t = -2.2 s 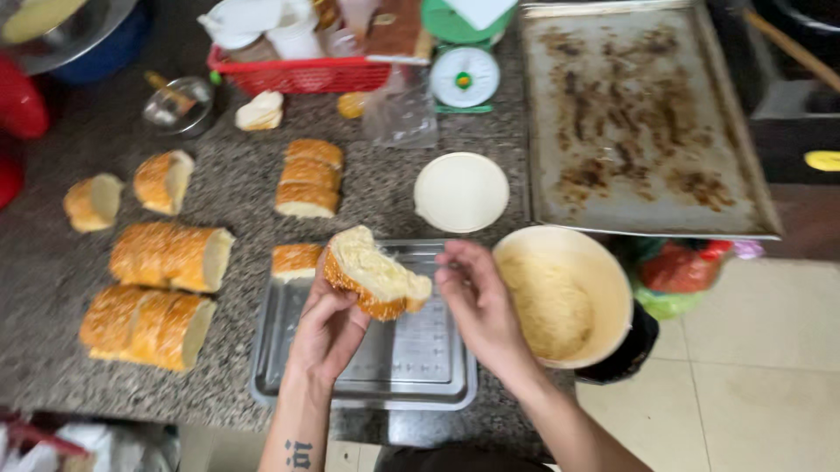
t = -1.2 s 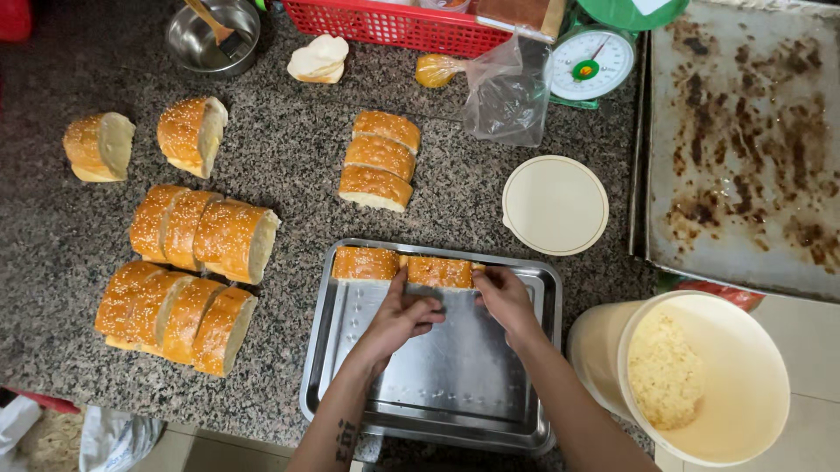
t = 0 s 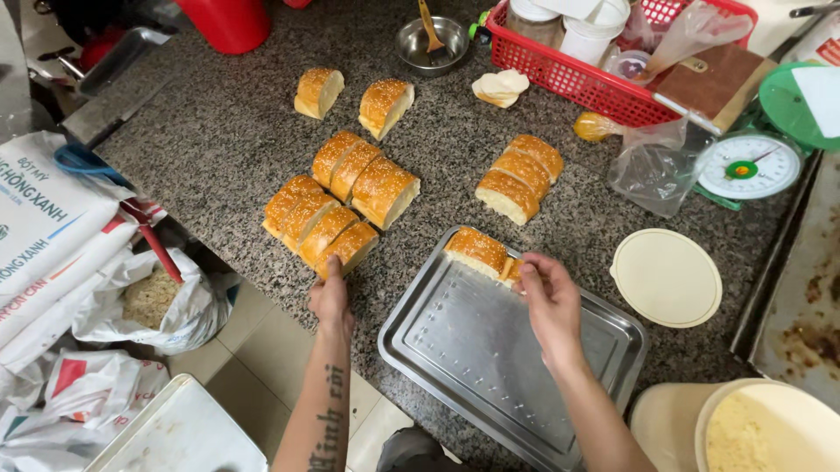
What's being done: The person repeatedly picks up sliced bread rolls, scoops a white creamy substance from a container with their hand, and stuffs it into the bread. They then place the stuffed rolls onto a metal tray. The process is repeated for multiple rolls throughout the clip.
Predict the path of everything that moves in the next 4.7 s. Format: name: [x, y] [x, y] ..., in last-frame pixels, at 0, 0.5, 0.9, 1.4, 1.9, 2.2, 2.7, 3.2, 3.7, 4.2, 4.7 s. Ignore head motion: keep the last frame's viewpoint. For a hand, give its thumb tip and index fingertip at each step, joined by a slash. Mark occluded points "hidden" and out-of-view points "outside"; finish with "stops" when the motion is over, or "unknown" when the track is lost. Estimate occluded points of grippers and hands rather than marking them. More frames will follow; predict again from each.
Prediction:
sesame bread slice: [348, 249] [354, 256] [501, 300] [775, 439] outside outside outside outside outside outside outside
left hand: [330, 256]/[332, 272] [352, 257]/[320, 265] [464, 279]/[456, 243] [770, 467]/[749, 337] outside outside outside outside outside outside outside
right hand: [524, 266]/[523, 256] [528, 283]/[523, 274] [528, 354]/[535, 285] outside outside outside outside outside outside outside outside

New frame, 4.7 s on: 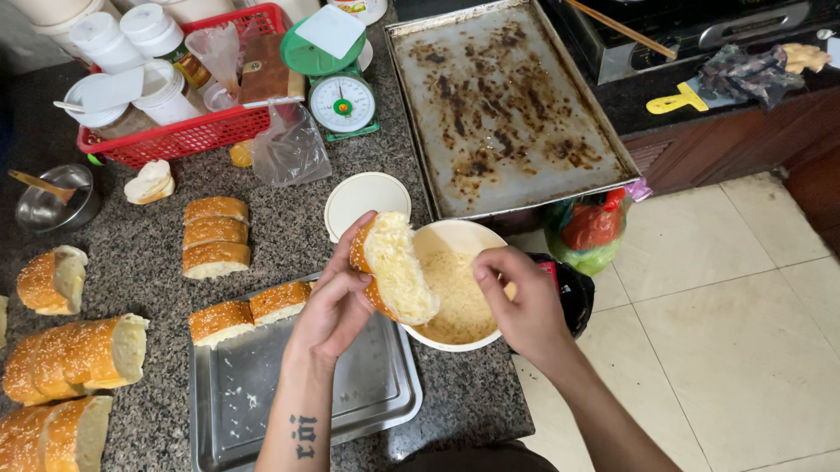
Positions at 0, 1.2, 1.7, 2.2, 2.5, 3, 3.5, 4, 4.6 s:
sesame bread slice: [394, 269] [445, 245] [473, 265] [471, 263] [474, 281] [473, 274] [479, 282] [428, 250] [440, 275]
left hand: [366, 285]/[374, 215] [406, 270]/[403, 233] [486, 331]/[475, 200] [474, 305]/[480, 228] [472, 321]/[488, 257] [474, 317]/[484, 255] [478, 316]/[487, 255] [417, 288]/[406, 192] [425, 305]/[426, 215]
right hand: [477, 271]/[476, 268] [472, 263]/[477, 220] [494, 252]/[477, 225] [541, 224]/[541, 217] [544, 234]/[542, 227] [560, 237]/[551, 236] [561, 237]/[552, 237] [508, 243]/[505, 233] [460, 275]/[464, 264]

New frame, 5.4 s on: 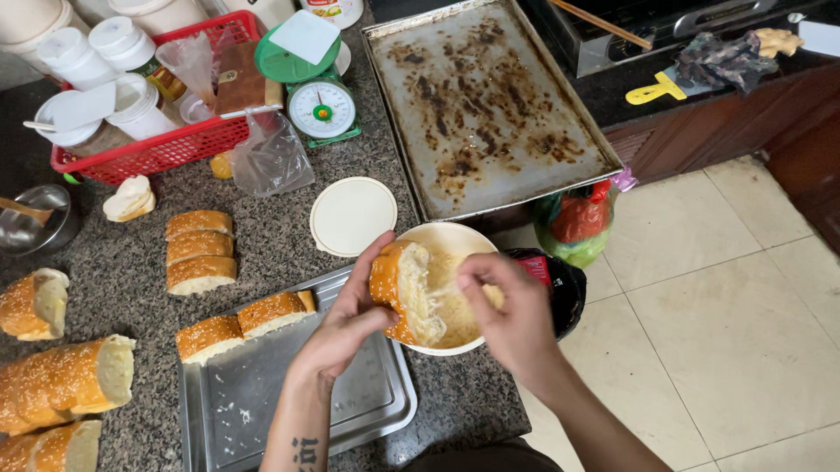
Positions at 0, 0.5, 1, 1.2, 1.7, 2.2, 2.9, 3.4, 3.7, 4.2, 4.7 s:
sesame bread slice: [407, 292] [408, 308] [400, 316] [402, 317] [373, 318] [346, 321] [322, 318] [296, 318] [284, 308] [335, 287] [344, 282]
left hand: [390, 324]/[392, 237] [391, 340]/[399, 249] [376, 346]/[389, 252] [378, 348]/[390, 257] [353, 353]/[358, 259] [329, 356]/[327, 264] [301, 352]/[306, 263] [281, 350]/[260, 275] [274, 320]/[250, 297] [313, 328]/[302, 301] [330, 323]/[312, 294]
right hand: [460, 280]/[461, 271] [429, 295]/[433, 285] [456, 285]/[449, 260] [435, 284]/[435, 277] [414, 294]/[401, 271] [428, 268]/[426, 263] [437, 280]/[455, 277] [405, 270]/[412, 235] [317, 318]/[344, 281] [364, 271]/[390, 256] [369, 267]/[386, 257]

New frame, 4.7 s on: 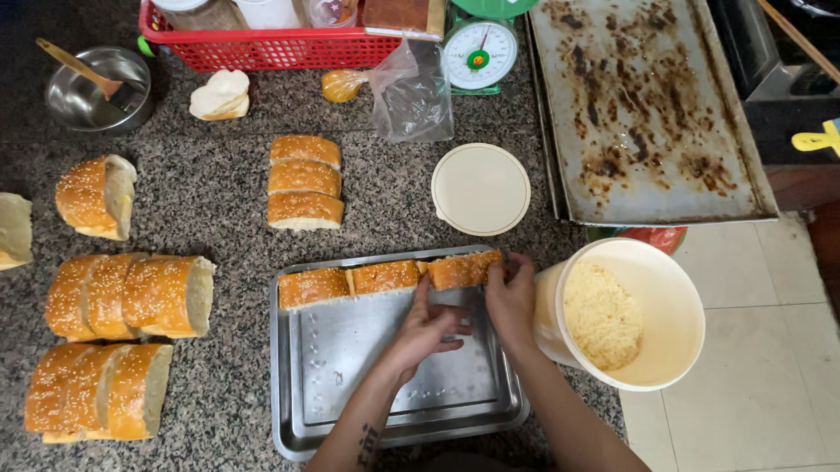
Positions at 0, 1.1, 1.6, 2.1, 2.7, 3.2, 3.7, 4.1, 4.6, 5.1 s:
sesame bread slice: [185, 296] [185, 296] [185, 296] [185, 296] [160, 267] [225, 287] [462, 318] [684, 320] [642, 328] [663, 308]
left hand: [454, 314]/[422, 271] [453, 308]/[419, 266] [333, 325]/[338, 289] [178, 315]/[192, 313] [154, 267]/[162, 295] [182, 300]/[180, 282] [465, 339]/[400, 266] [693, 355]/[656, 250] [632, 362]/[644, 296] [648, 351]/[658, 286]
right hand: [496, 262]/[509, 254] [480, 268]/[499, 250] [477, 247]/[489, 222] [351, 247]/[351, 224] [363, 259]/[363, 240] [346, 291]/[348, 243] [482, 365]/[496, 274] [781, 289]/[765, 265] [804, 305]/[777, 285] [798, 307]/[771, 294]

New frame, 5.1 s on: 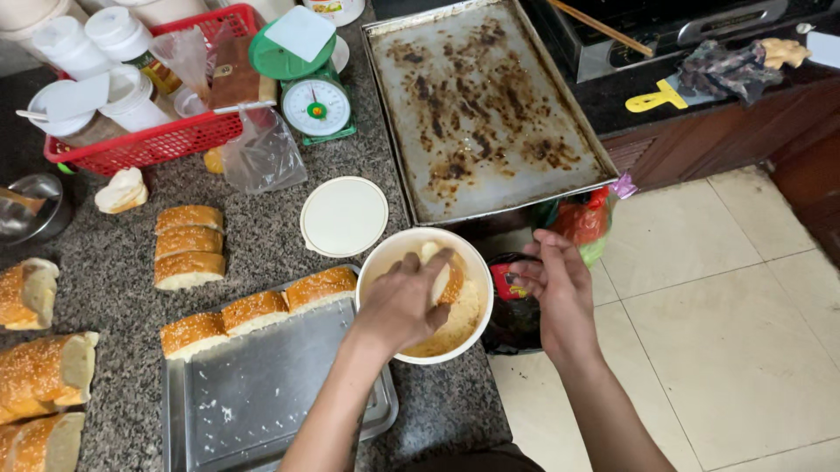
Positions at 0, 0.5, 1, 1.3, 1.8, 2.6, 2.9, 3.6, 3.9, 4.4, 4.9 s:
sesame bread slice: [445, 275] [402, 275] [396, 289] [377, 290] [377, 268] [452, 288] [439, 284] [453, 296] [454, 299] [442, 276] [400, 288]
left hand: [444, 318]/[446, 256] [391, 307]/[399, 223] [370, 318]/[381, 233] [351, 318]/[360, 233] [367, 297]/[339, 224] [459, 352]/[460, 225] [431, 330]/[434, 251] [447, 334]/[454, 271] [449, 336]/[456, 276] [440, 315]/[441, 256] [374, 318]/[381, 238]
right hand: [550, 242]/[538, 237] [527, 250]/[518, 243] [429, 286]/[423, 272] [470, 261]/[468, 250] [418, 321]/[428, 256] [478, 277]/[453, 244] [530, 236]/[517, 220] [531, 239]/[515, 229] [525, 240]/[509, 233] [520, 235]/[505, 230] [442, 264]/[435, 255]

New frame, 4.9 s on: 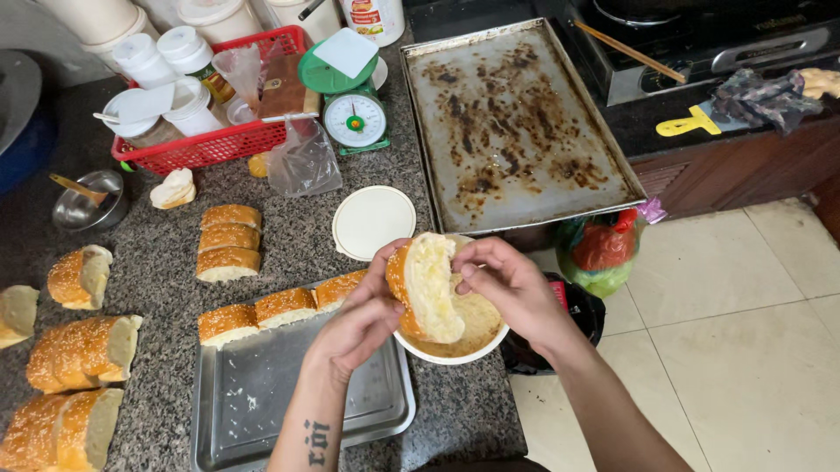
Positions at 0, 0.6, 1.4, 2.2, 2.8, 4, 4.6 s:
sesame bread slice: [425, 287] [457, 282] [471, 295] [431, 302] [393, 301] [227, 359] [239, 348]
left hand: [398, 314]/[410, 241] [449, 320]/[456, 259] [464, 331]/[466, 281] [401, 325]/[416, 258] [366, 330]/[373, 263] [205, 381]/[196, 366] [198, 377]/[201, 359]
right hand: [466, 269]/[460, 260] [543, 248]/[540, 244] [552, 258]/[544, 254] [461, 272]/[462, 251] [474, 269]/[477, 265] [255, 356]/[272, 345] [266, 340]/[284, 338]

